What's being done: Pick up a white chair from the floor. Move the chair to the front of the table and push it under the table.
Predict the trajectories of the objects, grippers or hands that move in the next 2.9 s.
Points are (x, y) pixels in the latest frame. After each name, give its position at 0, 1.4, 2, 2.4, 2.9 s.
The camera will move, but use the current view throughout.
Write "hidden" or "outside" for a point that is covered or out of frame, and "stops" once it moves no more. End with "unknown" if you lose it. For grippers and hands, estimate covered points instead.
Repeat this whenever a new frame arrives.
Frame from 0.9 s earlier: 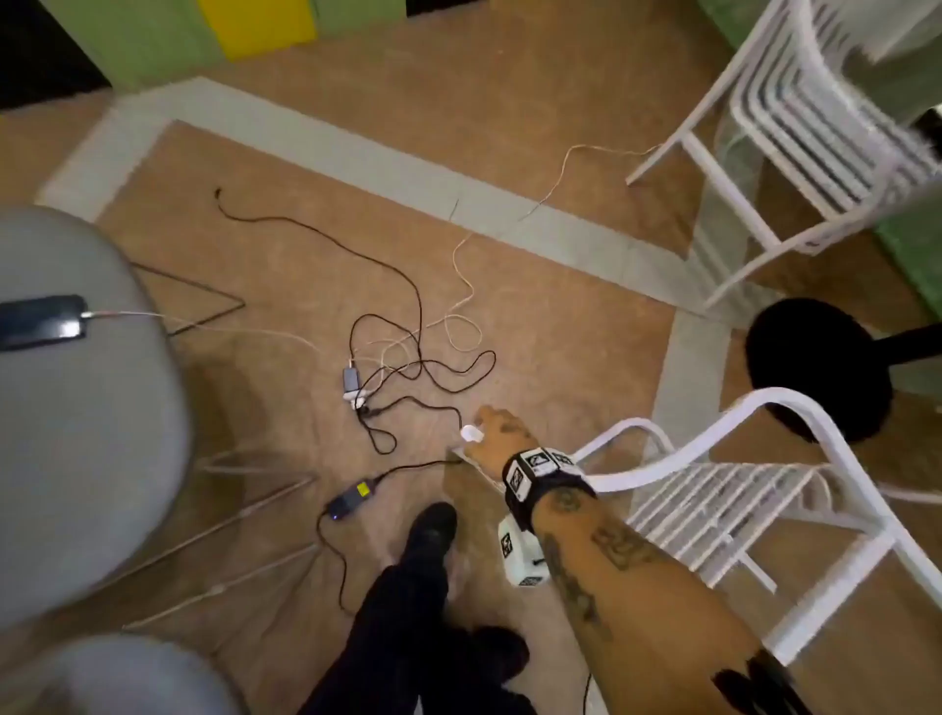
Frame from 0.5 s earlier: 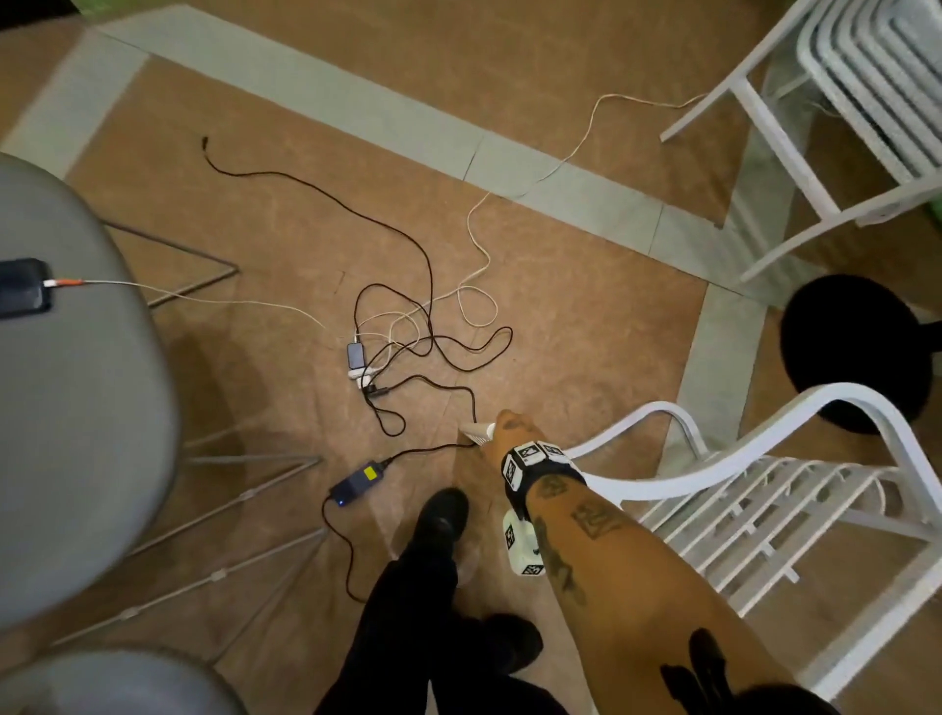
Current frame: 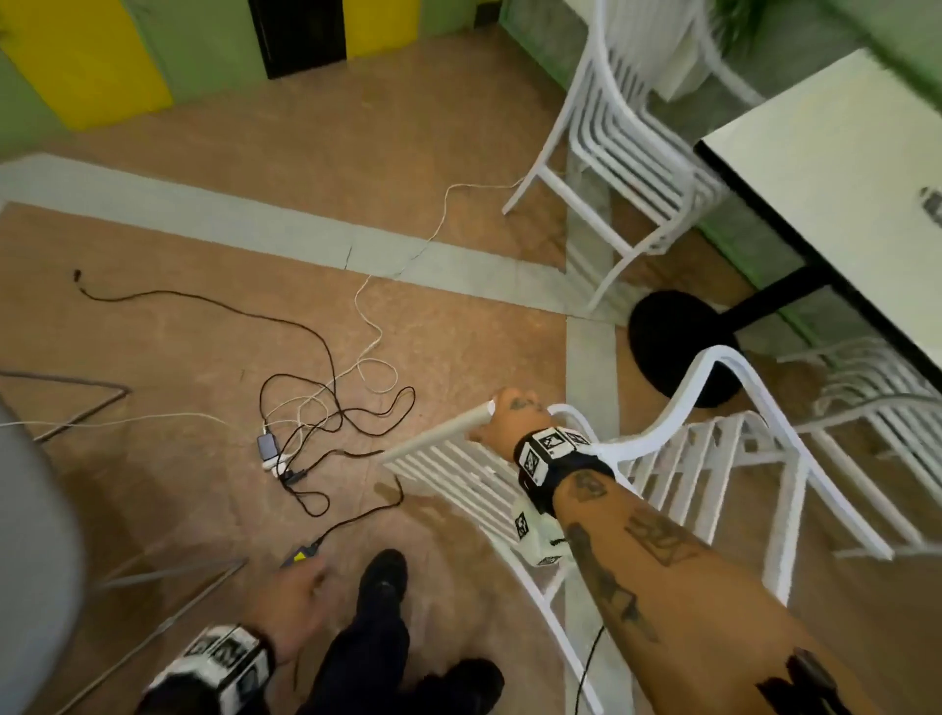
white slatted armchair: hidden (797, 585) (739, 560) (728, 530) (762, 469)

